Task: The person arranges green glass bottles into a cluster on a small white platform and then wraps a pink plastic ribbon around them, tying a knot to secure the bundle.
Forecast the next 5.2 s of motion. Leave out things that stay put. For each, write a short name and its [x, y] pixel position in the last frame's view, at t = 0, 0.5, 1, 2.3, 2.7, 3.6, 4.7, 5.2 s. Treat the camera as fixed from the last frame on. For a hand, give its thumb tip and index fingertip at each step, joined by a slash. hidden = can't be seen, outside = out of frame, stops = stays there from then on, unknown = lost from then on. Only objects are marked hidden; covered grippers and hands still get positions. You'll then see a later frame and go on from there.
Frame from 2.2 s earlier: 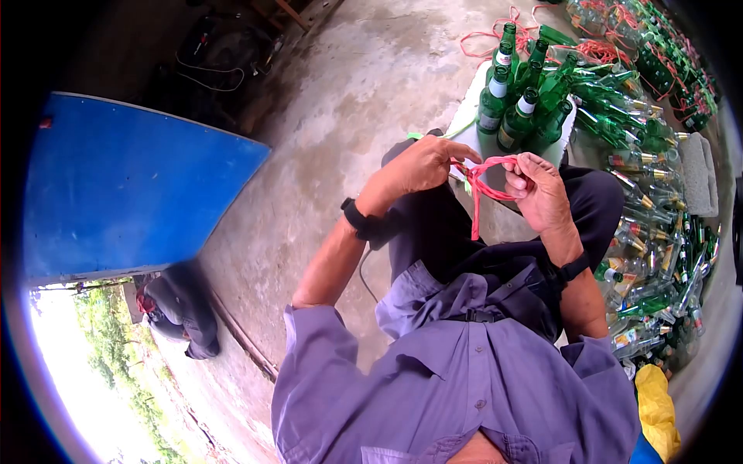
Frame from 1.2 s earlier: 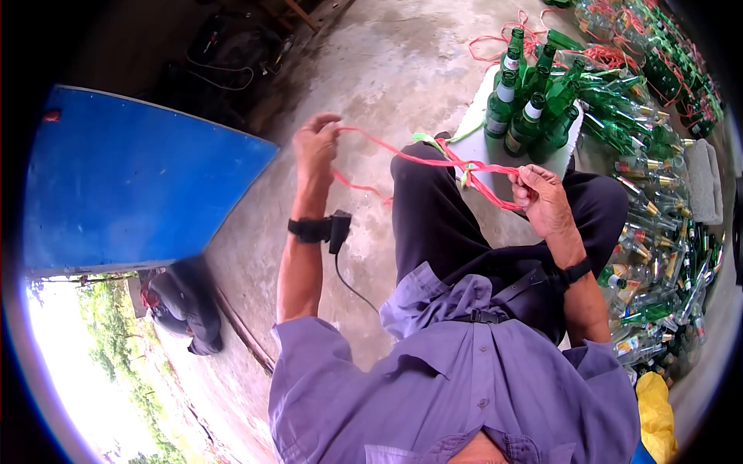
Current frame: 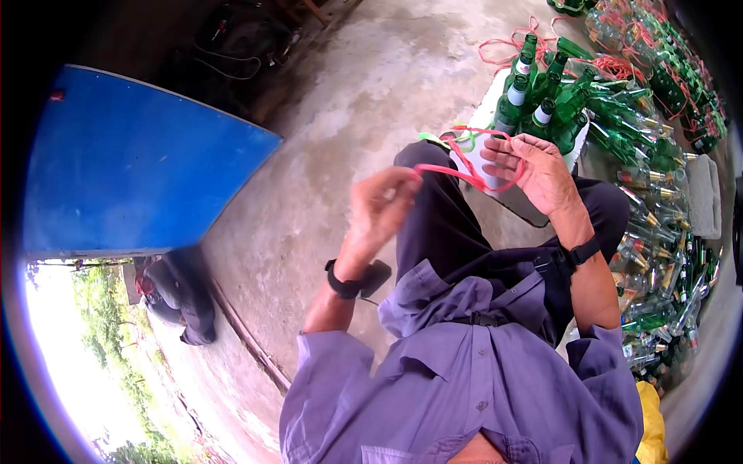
pink plastic ribbon: [470, 179] [379, 136] [312, 171] [334, 232] [333, 233] [332, 207] [434, 46] [364, 58]
light green plastic ribbon: [441, 139] [453, 139] [435, 134] [461, 99] [450, 88] outside [432, 47] [406, 27]
left hand: [414, 181]/[415, 174] [250, 144]/[259, 140] [162, 191]/[165, 191] [199, 212]/[198, 205] [242, 200]/[244, 195] [215, 148]/[217, 139] [421, 112]/[424, 113] [321, 125]/[327, 131]
right hand: [518, 137]/[508, 141] [533, 135]/[524, 139] [533, 121]/[522, 115] [523, 40]/[501, 28] [491, 23]/[470, 19] unknown

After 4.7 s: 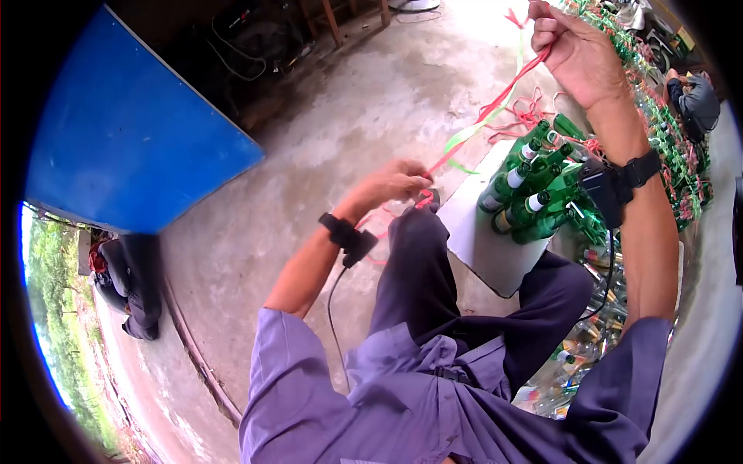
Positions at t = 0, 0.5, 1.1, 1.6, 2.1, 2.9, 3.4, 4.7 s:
pink plastic ribbon: [470, 130] [398, 119] [410, 115] [326, 139] [325, 168] [258, 190] [256, 268] [385, 213]
light green plastic ribbon: [470, 131] [450, 100] [476, 97] [429, 169] [389, 212] [411, 184] [391, 220] [374, 260]
left hand: [429, 182]/[431, 182] [325, 167]/[329, 174] [316, 179]/[320, 182] [290, 148]/[300, 157] [298, 141]/[310, 146] [165, 163]/[167, 157] [202, 134]/[216, 118] [295, 246]/[296, 244]
right hand: [558, 8]/outside [568, 23]/[537, 14] [576, 40]/[549, 35] [463, 93]/[457, 97] [357, 153]/[355, 149] [425, 131]/[424, 139] [308, 293]/[302, 286] [666, 98]/[652, 91]

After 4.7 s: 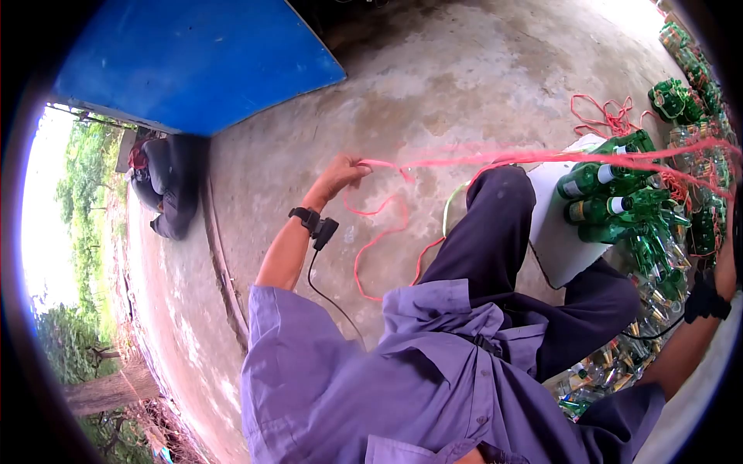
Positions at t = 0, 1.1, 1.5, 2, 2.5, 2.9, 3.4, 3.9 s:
pink plastic ribbon: [499, 158] [573, 305] [579, 299] [544, 291] [553, 278] [610, 285] [652, 271] [645, 262]
light green plastic ribbon: [448, 206] [547, 160] [523, 111] [409, 102] [425, 171] [514, 148] stops
left hand: [370, 169]/[370, 168] [535, 161]/[534, 155] [502, 103]/[499, 112] [325, 86]/[333, 92] [363, 189]/[361, 188] [586, 246]/[613, 201] [605, 233]/[601, 236] [584, 157]/[573, 161]

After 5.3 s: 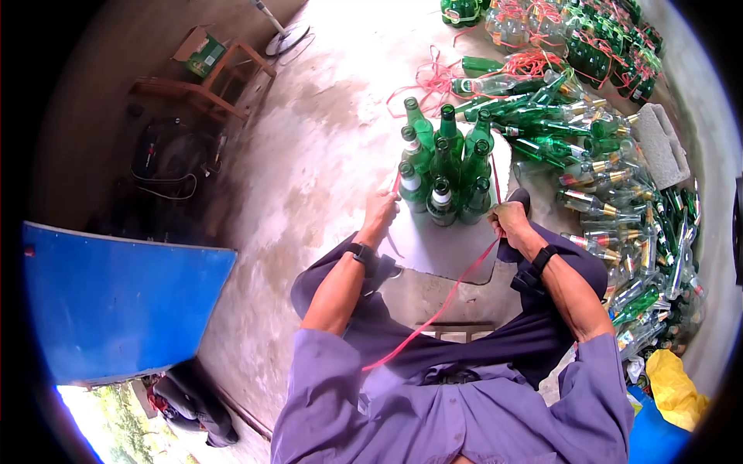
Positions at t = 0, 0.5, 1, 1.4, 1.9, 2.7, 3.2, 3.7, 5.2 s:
pink plastic ribbon: [478, 260] [465, 273] [460, 277] [435, 285] [431, 279] [426, 282] [427, 268] [430, 262] [430, 243]
left hand: [394, 191]/[400, 197] [412, 223]/[415, 228] [446, 225]/[446, 230] [450, 229]/[449, 238] [448, 230]/[451, 235] [447, 234]/[450, 239] [448, 226]/[447, 232] stops
right hand: [493, 206]/[491, 212] [479, 223]/[477, 226] [465, 242]/[467, 246] [449, 239]/[446, 248] [445, 247]/[441, 257] [451, 241]/[448, 250] [453, 236]/[452, 243] [450, 231]/[451, 233] [451, 228]/[449, 231]

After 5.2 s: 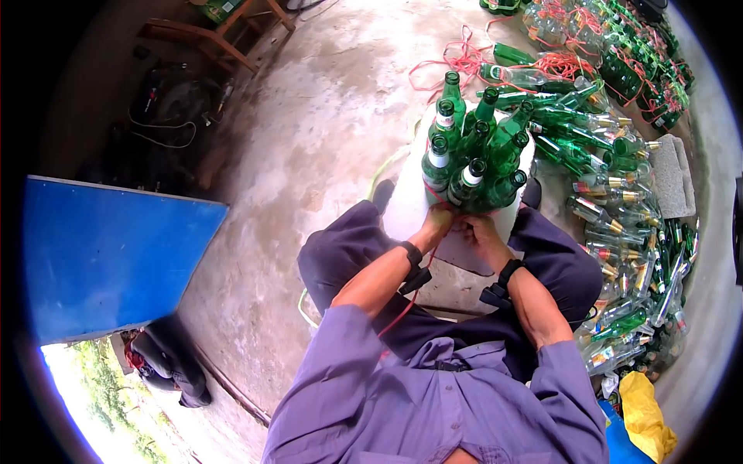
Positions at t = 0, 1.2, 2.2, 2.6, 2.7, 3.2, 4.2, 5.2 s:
pink plastic ribbon: [441, 226] [417, 209] [425, 212] [428, 213] [429, 213] [425, 213] [414, 205] [420, 210]
left hand: [459, 208]/[459, 214] [419, 197]/[418, 196] [425, 204]/[416, 209] [422, 207]/[417, 214] [423, 206]/[418, 213] [423, 198]/[418, 202] [410, 165]/[410, 166] [436, 186]/[431, 169]
right hand: [464, 213]/[462, 216] [435, 200]/[427, 193] [438, 219]/[440, 202] [443, 221]/[440, 213] [443, 218]/[440, 211] [422, 210]/[416, 216] [447, 200]/[447, 212] [440, 199]/[439, 206]

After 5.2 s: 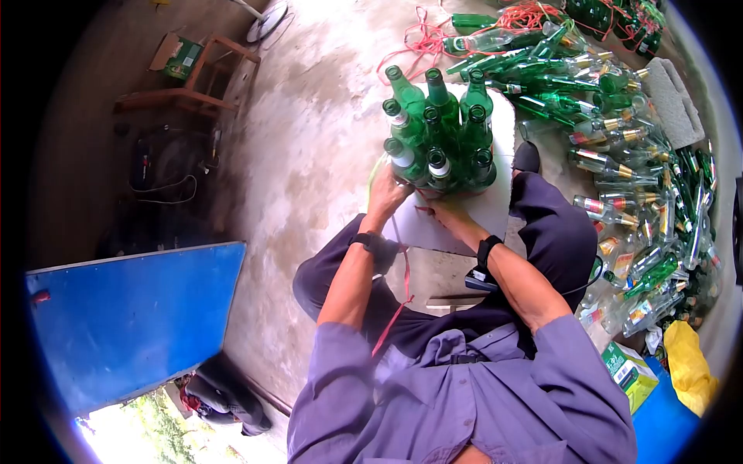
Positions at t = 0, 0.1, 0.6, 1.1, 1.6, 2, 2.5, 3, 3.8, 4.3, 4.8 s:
pink plastic ribbon: [406, 209] [409, 205] [413, 202] [416, 206] [416, 204] [416, 206] [421, 207] [419, 206] [422, 207] [416, 204] [409, 200]
right hand: [422, 194]/[424, 200] [423, 193]/[425, 205] [422, 205]/[424, 220] [461, 195]/[460, 196] [455, 193]/[449, 181] [456, 193]/[452, 178] [457, 187]/[453, 174] [446, 191]/[439, 177] [445, 192]/[443, 179] [412, 199]/[408, 198] [399, 189]/[399, 196]

